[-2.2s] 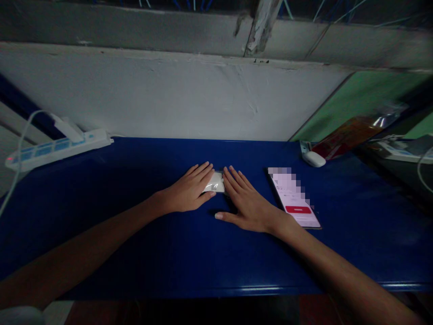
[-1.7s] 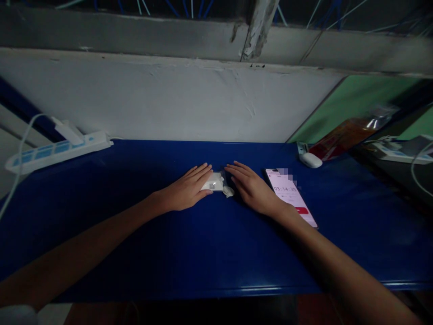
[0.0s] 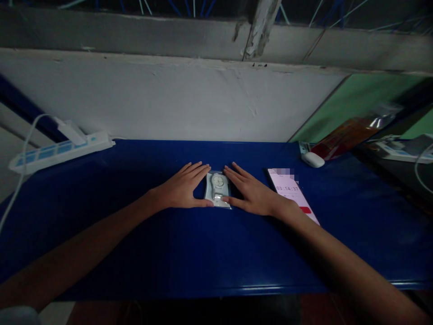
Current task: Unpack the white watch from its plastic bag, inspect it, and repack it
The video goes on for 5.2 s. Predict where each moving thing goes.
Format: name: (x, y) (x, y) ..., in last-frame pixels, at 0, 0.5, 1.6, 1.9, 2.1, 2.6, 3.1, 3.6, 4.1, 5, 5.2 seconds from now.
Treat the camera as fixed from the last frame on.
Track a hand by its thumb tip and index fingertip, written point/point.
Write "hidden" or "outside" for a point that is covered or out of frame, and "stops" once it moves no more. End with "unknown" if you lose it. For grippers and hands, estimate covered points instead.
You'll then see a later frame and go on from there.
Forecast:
clear plastic bag with white card and round tag: (218, 189) (217, 187) (215, 188) (216, 187) (216, 187) (215, 185) (215, 186) (213, 186) (214, 184) (214, 182) (213, 180)
left hand: (212, 207)/(212, 169) (209, 209)/(209, 168) (208, 206)/(209, 169) (208, 206)/(209, 169) (209, 207)/(208, 169) (208, 206)/(208, 168) (204, 195)/(208, 168) (206, 200)/(209, 174) (205, 197)/(206, 172) (206, 191)/(207, 172) (206, 188)/(205, 173)
right hand: (223, 202)/(222, 170) (222, 202)/(221, 165) (224, 208)/(224, 167) (224, 207)/(224, 168) (224, 205)/(224, 166) (223, 202)/(223, 167) (230, 187)/(228, 173) (231, 193)/(225, 167) (229, 198)/(226, 168) (230, 198)/(222, 171) (234, 184)/(222, 178)

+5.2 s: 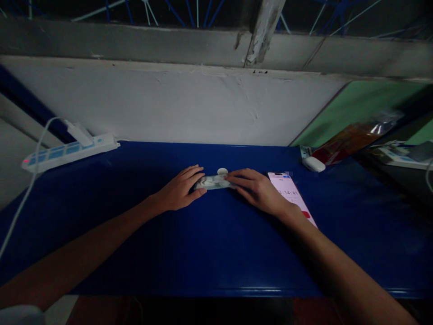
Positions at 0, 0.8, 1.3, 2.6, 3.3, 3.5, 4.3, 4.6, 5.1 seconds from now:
white wristwatch: (219, 181) hidden hidden hidden hidden hidden (226, 184) stops
right hand: (234, 187)/(223, 181) (233, 180)/(230, 168) (230, 198)/(229, 172) (233, 184)/(221, 169) (233, 187)/(225, 185) (232, 188)/(224, 179) (231, 189)/(227, 182) (232, 191)/(225, 179) (234, 185)/(226, 180)

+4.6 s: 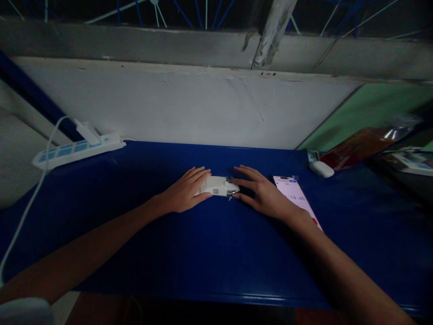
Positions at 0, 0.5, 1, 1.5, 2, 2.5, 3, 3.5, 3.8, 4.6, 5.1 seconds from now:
clear plastic bag with white card and round tag: (215, 186) (215, 185) (215, 187) (217, 187) (207, 179) stops
white wristwatch: (232, 187) (233, 185) (271, 166) (248, 151) (224, 151) (221, 157) (221, 157) (225, 150) (220, 157) (222, 157) (225, 151)
left hand: (211, 195)/(213, 175) (209, 193)/(212, 176) (209, 197)/(213, 175) (224, 194)/(230, 177) (229, 178)/(236, 188) (225, 184)/(235, 197) (224, 185)/(235, 197) (225, 176)/(230, 180) (226, 184)/(234, 189) (227, 191)/(234, 194) (222, 180)/(231, 195)
right hand: (236, 194)/(229, 181) (239, 188)/(230, 182) (273, 153)/(261, 162) (245, 139)/(239, 136) (220, 139)/(204, 143) (221, 145)/(202, 156) (224, 145)/(201, 154) (225, 133)/(220, 144) (214, 145)/(203, 152) (223, 143)/(203, 153) (226, 142)/(210, 145)

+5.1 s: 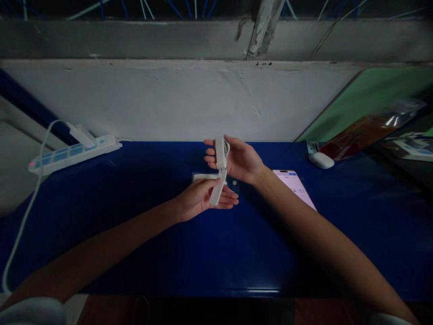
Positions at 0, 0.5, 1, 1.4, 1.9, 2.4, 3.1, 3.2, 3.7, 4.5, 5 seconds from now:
clear plastic bag with white card and round tag: (206, 177) (206, 177) (206, 177) (206, 177) (206, 177) (206, 177) (206, 177) (206, 177) (217, 188) (216, 184) (216, 184)
white wristwatch: (222, 148) (221, 150) (216, 161) (221, 169) (222, 171) (222, 167) (214, 165) (217, 170) (228, 174) (227, 181) (230, 182)
left hand: (221, 178)/(230, 192) (217, 169)/(226, 172) (226, 180)/(233, 183) (231, 190)/(238, 196) (231, 191)/(236, 197) (228, 184)/(234, 190) (210, 173)/(211, 172) (209, 175)/(213, 172) (218, 195)/(222, 175) (216, 189)/(221, 174) (218, 192)/(217, 173)
right hand: (222, 138)/(207, 142) (212, 138)/(208, 148) (205, 153)/(205, 161) (209, 146)/(207, 161) (217, 139)/(199, 150) (220, 136)/(200, 147) (217, 165)/(211, 162) (222, 177)/(214, 167) (240, 182)/(230, 172) (234, 187)/(228, 179) (239, 186)/(231, 180)

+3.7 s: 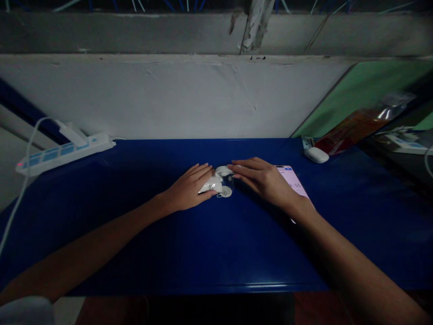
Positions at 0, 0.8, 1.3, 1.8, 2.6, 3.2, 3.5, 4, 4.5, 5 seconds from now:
right hand: (236, 177)/(226, 168) (230, 183)/(224, 176) (236, 182)/(227, 176) (232, 181)/(227, 175) (228, 196)/(225, 173) (232, 182)/(222, 175) (230, 189)/(217, 178) (217, 209)/(217, 177) (212, 210)/(214, 179) (234, 180)/(221, 171)

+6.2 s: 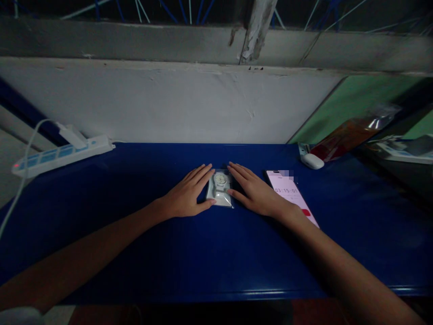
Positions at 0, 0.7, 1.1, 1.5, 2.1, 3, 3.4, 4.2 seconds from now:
right hand: (227, 193)/(224, 167) (229, 205)/(227, 169) (230, 207)/(227, 169) (230, 208)/(228, 168) (231, 207)/(228, 168) (234, 196)/(229, 169) (235, 198)/(231, 170) (236, 199)/(231, 172)

